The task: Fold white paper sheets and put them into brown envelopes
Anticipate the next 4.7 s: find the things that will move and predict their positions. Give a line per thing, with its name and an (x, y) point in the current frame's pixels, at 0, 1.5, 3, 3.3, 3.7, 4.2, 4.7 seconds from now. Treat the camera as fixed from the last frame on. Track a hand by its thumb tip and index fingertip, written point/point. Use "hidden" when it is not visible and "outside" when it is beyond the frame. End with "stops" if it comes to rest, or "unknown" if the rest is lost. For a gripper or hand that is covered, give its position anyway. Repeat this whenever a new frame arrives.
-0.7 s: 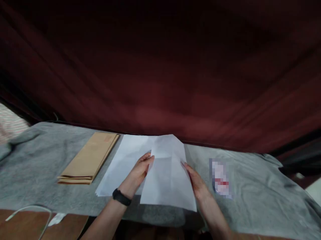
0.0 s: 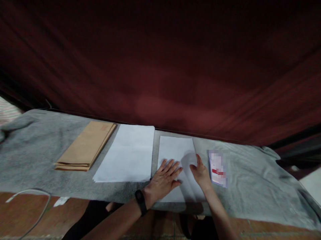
white paper sheet: (178, 167) (178, 168) (180, 175) (180, 168) stops
left hand: (179, 182)/(183, 169) (176, 175)/(178, 164) (162, 191)/(168, 180) (164, 175)/(164, 174) (164, 165)/(163, 166) (162, 163)/(161, 164) (162, 164)/(160, 167)
right hand: (193, 165)/(196, 155) (178, 175)/(178, 163) (198, 192)/(196, 198) (199, 183)/(198, 191) (198, 176)/(196, 180) (198, 178)/(197, 181) (199, 179)/(199, 182)

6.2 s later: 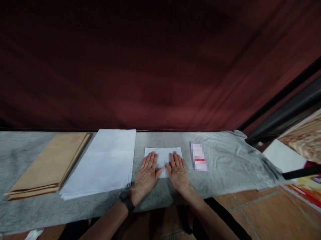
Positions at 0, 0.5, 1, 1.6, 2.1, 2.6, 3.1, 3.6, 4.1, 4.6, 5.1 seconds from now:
left hand: (161, 169)/(157, 156) (153, 167)/(151, 155) (154, 163)/(154, 152) (148, 166)/(146, 154) (155, 172)/(155, 159) (151, 172)/(149, 159) (158, 165)/(161, 155) (148, 163)/(147, 152) (146, 166)/(146, 156) (144, 160)/(146, 156) (149, 162)/(149, 155)
right hand: (168, 166)/(170, 155) (169, 164)/(171, 154) (163, 159)/(164, 150) (169, 160)/(173, 151) (162, 166)/(165, 155) (170, 166)/(175, 155) (162, 170)/(161, 159) (167, 169)/(172, 157) (166, 169)/(170, 157) (163, 171)/(161, 158) (176, 154)/(172, 153)

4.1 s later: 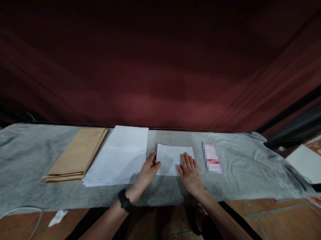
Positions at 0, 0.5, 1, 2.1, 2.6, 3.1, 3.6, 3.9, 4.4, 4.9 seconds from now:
left hand: (158, 162)/(158, 153) (157, 157)/(159, 153) (163, 158)/(162, 152) (163, 153)/(167, 147) (175, 174)/(174, 161) (173, 175)/(175, 162) (165, 175)/(165, 160) (164, 171)/(166, 158) (165, 164)/(165, 152) (163, 161)/(161, 151)
right hand: (178, 167)/(182, 156) (175, 169)/(173, 156) (189, 153)/(185, 152) (188, 163)/(189, 163) (186, 162)/(187, 151) (173, 167)/(174, 156) (180, 168)/(184, 157) (178, 166)/(180, 156) (175, 161)/(178, 151) (183, 158)/(188, 150)

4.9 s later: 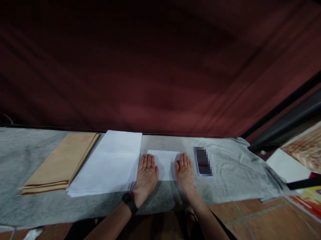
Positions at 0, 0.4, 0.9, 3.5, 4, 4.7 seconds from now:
left hand: (156, 167)/(154, 156) (161, 165)/(162, 155) (156, 165)/(154, 154) (169, 174)/(169, 163) (165, 172)/(165, 161) (166, 176)/(168, 164)
right hand: (176, 163)/(180, 155) (168, 163)/(168, 155) (173, 163)/(178, 154) unknown

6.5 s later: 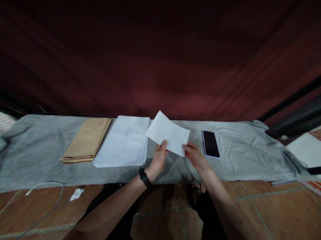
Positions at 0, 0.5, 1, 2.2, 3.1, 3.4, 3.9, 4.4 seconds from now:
white paper sheet: (168, 134) (171, 145) stops
left hand: (167, 140)/(169, 141) (157, 148)/(155, 135) (156, 152)/(158, 142) (168, 148)/(164, 139) (168, 148)/(168, 138) (167, 149)/(165, 138) stops
right hand: (183, 145)/(181, 144) (188, 149)/(184, 146) (179, 147)/(179, 139) (180, 149)/(183, 141) (173, 146)/(174, 138) (177, 147)/(179, 138) (181, 149)/(185, 140) (172, 156)/(173, 145)

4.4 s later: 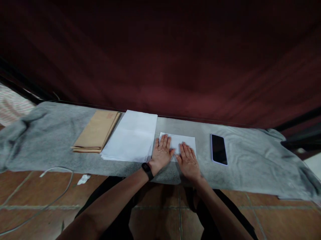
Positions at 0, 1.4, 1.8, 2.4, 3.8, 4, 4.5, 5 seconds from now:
white paper sheet: (177, 147) (177, 147) (177, 147) (177, 147) (183, 142) (182, 143) (181, 150) (180, 149)
left hand: (173, 149)/(171, 138) (176, 150)/(177, 141) (175, 148)/(177, 138) (174, 150)/(171, 139) (182, 166)/(186, 152) (174, 159)/(184, 152) (168, 164)/(181, 160) (173, 170)/(181, 164)
right hand: (177, 157)/(180, 146) (184, 151)/(186, 142) (178, 147)/(179, 139) (186, 150)/(190, 141) (189, 153)/(188, 152) (189, 156)/(188, 155) (188, 154)/(184, 149) (182, 149)/(181, 141)

